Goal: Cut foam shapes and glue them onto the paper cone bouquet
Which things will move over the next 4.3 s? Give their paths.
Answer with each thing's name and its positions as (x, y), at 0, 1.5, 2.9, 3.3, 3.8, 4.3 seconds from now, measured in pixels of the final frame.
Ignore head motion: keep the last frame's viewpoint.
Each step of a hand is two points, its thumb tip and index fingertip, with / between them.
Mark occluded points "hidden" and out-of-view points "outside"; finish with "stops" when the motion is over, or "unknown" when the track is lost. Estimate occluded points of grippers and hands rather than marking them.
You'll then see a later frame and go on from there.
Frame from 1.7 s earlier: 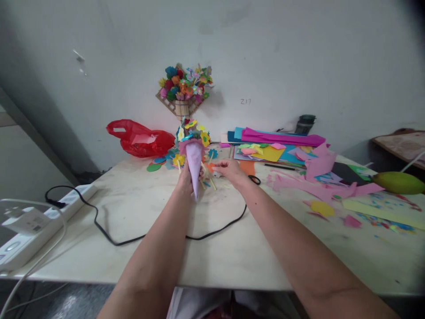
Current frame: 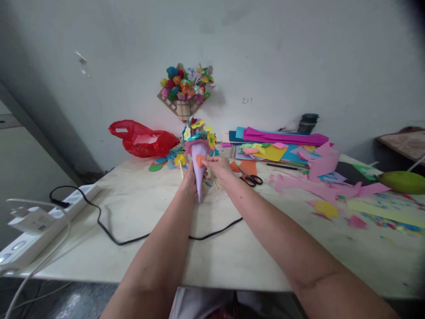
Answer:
right hand: (202, 161)/(205, 162) (204, 163)/(203, 162) (208, 169)/(202, 167) (209, 169)/(203, 169) (209, 168)/(202, 165) (206, 166)/(201, 163)

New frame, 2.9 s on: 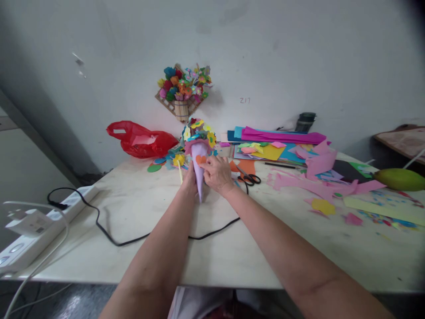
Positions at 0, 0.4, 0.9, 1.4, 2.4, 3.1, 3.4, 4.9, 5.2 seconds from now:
orange foam heart: (201, 160) (201, 161) (202, 160) (202, 160) (200, 161) (201, 161) (202, 161) (208, 159) (210, 159)
right hand: (206, 169)/(200, 167) (207, 169)/(201, 169) (207, 168)/(200, 165) (204, 166)/(199, 163) (211, 163)/(204, 159) (208, 160)/(207, 161) stops

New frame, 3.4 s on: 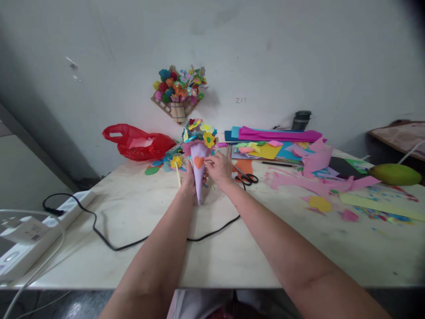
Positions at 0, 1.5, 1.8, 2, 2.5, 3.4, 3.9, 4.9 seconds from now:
lilac paper cone bouquet: (198, 152) hidden hidden hidden hidden (196, 151) (191, 153) (199, 140)
orange foam heart: (199, 162) (204, 160) (207, 160) (207, 160) (203, 161) (198, 160) (190, 162) (201, 154)
right hand: (206, 161)/(204, 162) (205, 160)/(205, 161) (205, 160)/(204, 159) (205, 159)/(204, 159) (209, 160)/(203, 158) (200, 170)/(196, 164) (211, 162)/(210, 166) (200, 180)/(198, 174)

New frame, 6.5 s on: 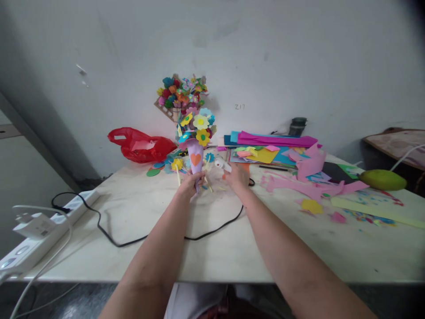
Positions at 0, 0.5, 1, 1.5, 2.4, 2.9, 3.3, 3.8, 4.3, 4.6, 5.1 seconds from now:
white patterned hot glue gun: (224, 167) (233, 165) (233, 165) (227, 164) (217, 164) (217, 163) (216, 164) (215, 164) (215, 165) (215, 165) (219, 166)
left hand: (206, 173)/(203, 168) (204, 171)/(200, 170) (182, 161)/(200, 167) (184, 159)/(200, 168) (186, 162)/(198, 170) stops
right hand: (226, 170)/(228, 166) (226, 166)/(229, 169) (225, 165)/(231, 170) (222, 170)/(225, 171) (219, 162)/(222, 172) (219, 160)/(223, 171) (218, 161)/(221, 170) (216, 162)/(219, 171) (215, 162)/(219, 173) (215, 162)/(219, 173) (219, 161)/(225, 175)

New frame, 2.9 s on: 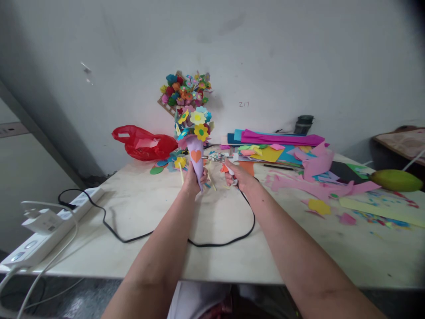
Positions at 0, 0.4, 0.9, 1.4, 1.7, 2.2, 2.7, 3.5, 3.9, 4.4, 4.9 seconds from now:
white patterned hot glue gun: (222, 161) (221, 162) (219, 162) (219, 163) (220, 163) (224, 164) (223, 163) (236, 154) (215, 168) (212, 181) (212, 180)
right hand: (224, 158)/(227, 169) (223, 159)/(225, 169) (221, 160)/(223, 170) (220, 160)/(224, 172) (220, 160)/(223, 171) (224, 159)/(229, 173) (225, 159)/(230, 173) (224, 160)/(229, 164) (224, 168)/(218, 161) (224, 176)/(211, 172) (224, 177)/(211, 171)

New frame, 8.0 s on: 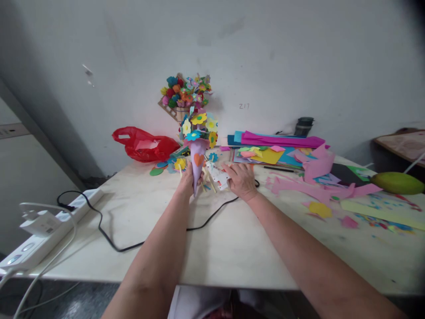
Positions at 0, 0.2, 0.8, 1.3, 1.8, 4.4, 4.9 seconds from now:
white patterned hot glue gun: (218, 175) (219, 175) (215, 178) (213, 181) (212, 181) (211, 176) (210, 177)
right hand: (230, 176)/(221, 164) (230, 176)/(223, 164) (224, 173)/(220, 169) (222, 174)/(217, 172) stops

